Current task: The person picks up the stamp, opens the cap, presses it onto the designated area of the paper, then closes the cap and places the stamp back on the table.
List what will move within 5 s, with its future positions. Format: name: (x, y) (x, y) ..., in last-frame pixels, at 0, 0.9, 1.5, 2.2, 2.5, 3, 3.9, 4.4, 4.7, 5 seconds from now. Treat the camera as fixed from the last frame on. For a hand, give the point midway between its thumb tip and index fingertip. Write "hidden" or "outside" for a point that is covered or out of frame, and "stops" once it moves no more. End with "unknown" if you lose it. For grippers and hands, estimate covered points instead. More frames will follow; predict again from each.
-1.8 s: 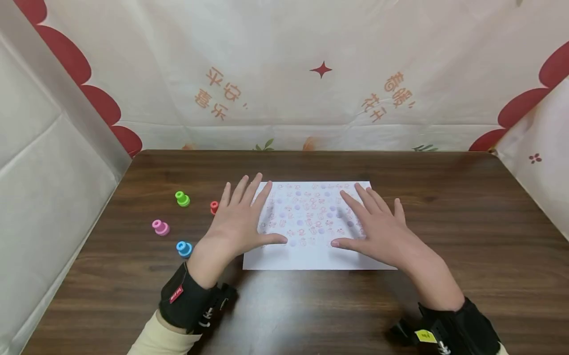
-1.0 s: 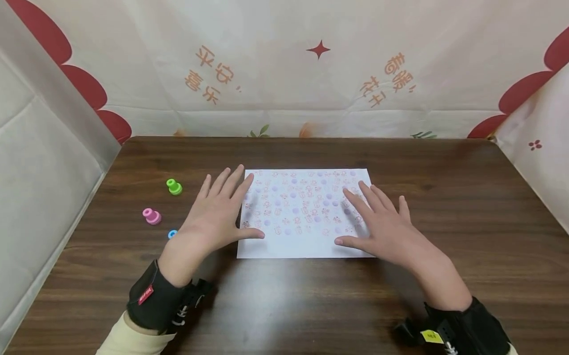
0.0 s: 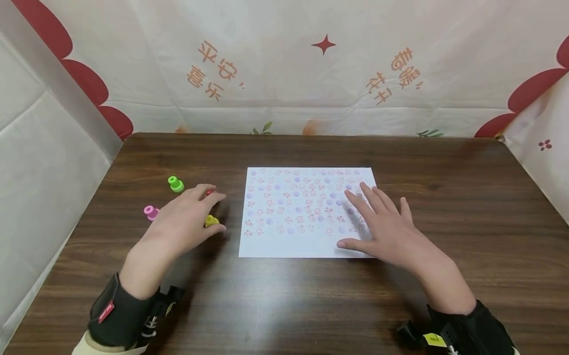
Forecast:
yellow stamp: (212, 221) (214, 225) (225, 224) (244, 224) (254, 227) (278, 230) (292, 235) stops
yellow stamp cap: hidden (216, 230) (228, 227) hidden hidden hidden hidden hidden hidden hidden
left hand: (233, 214) (223, 224) (232, 226) (253, 228) (263, 229) (285, 232) (299, 238) stops

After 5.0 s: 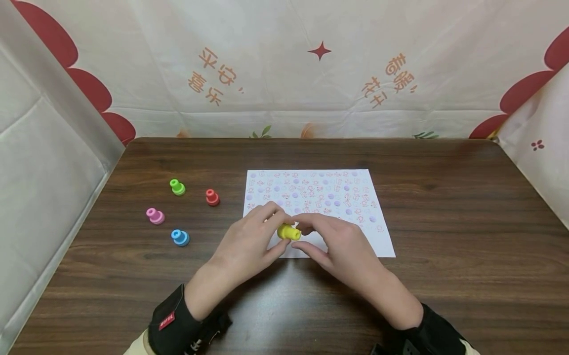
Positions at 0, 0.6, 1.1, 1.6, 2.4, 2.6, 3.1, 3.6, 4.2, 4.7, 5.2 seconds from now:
yellow stamp: (290, 233) (285, 226) (288, 229) (269, 226) (248, 226) (247, 227) (242, 228) (243, 227) (248, 233) (246, 243) (249, 243)
yellow stamp cap: hidden (294, 228) (298, 230) (326, 218) (338, 227) stops
left hand: (299, 233) (297, 229) (300, 230) (278, 226) (258, 225) (256, 226) (253, 227) (254, 226) (260, 232) (257, 245) (256, 246)
right hand: (302, 233) (306, 231) (306, 232) (330, 221) (344, 228) (344, 228) (346, 231) stops

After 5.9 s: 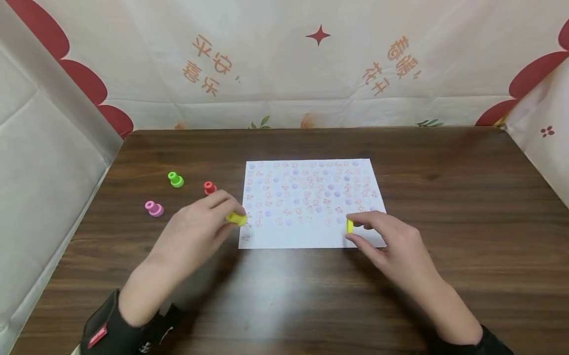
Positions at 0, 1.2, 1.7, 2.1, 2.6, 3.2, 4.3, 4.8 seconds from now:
yellow stamp: (236, 219) (263, 231) (272, 231) (275, 232) (277, 236) (282, 239) (290, 241) (291, 240)
yellow stamp cap: (349, 227) (320, 230) (307, 234) (298, 236) (293, 238) (294, 241) (301, 243) (302, 241)
left hand: (249, 223) (272, 232) (278, 232) (282, 233) (286, 236) (290, 240) (299, 241) (297, 241)
right hand: (356, 229) (325, 233) (312, 235) (304, 237) (299, 239) (301, 241) (293, 239) (294, 239)

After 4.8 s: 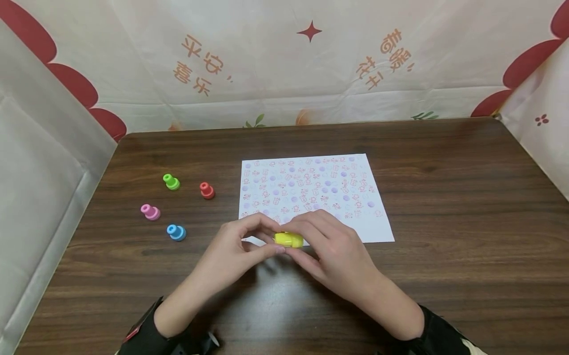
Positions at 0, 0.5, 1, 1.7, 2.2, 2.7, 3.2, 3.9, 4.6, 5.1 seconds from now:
yellow stamp: (287, 240) (297, 233) (323, 218) (353, 191) (369, 186) (382, 184) (392, 189) (400, 199) (400, 205) (399, 206)
yellow stamp cap: (298, 241) (309, 234) (337, 216) (367, 196) (382, 188) (378, 188) (388, 193) (397, 202) (397, 210) (397, 209)
left hand: (293, 241) (280, 234) (241, 215) (201, 193) (174, 189) (156, 198) (158, 208) (159, 213) (156, 216) (153, 216)
right hand: (290, 239) (302, 231) (330, 213) (360, 189) (379, 184) (394, 182) (404, 188) (413, 200) stops

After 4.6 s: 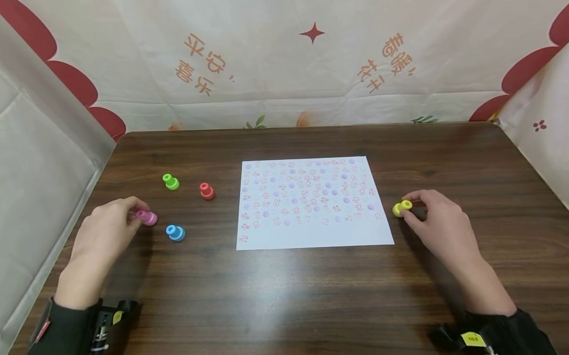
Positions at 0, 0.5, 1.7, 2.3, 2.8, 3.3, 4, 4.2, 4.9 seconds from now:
pink stamp: (147, 217) (145, 217) (173, 207) (195, 213) (221, 218) (245, 225) (273, 238) (279, 240) (285, 246)
pink stamp cap: (152, 221) (151, 220) (182, 208) (204, 213) (231, 218) (254, 225) (282, 238) (287, 240) (293, 247)
left hand: (155, 216) (152, 216) (178, 207) (202, 213) (226, 222) (249, 230) (278, 241) (283, 244) (290, 249)
right hand: (413, 209) (415, 206) (395, 202) (375, 204) (361, 207) (346, 213) (315, 233) (307, 239) (300, 250)

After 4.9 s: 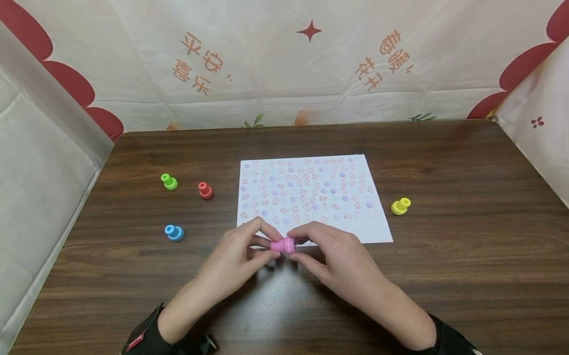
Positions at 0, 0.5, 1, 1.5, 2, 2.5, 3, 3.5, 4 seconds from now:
pink stamp: (283, 246) (258, 233) (249, 227) (247, 224) (248, 226) (250, 229) stops
pink stamp cap: (292, 246) (318, 228) (319, 233) (320, 234) stops
left hand: (289, 248) (265, 237) (254, 231) (254, 224) (258, 227) (262, 230) (263, 232) stops
right hand: (298, 249) (325, 232) (327, 237) stops

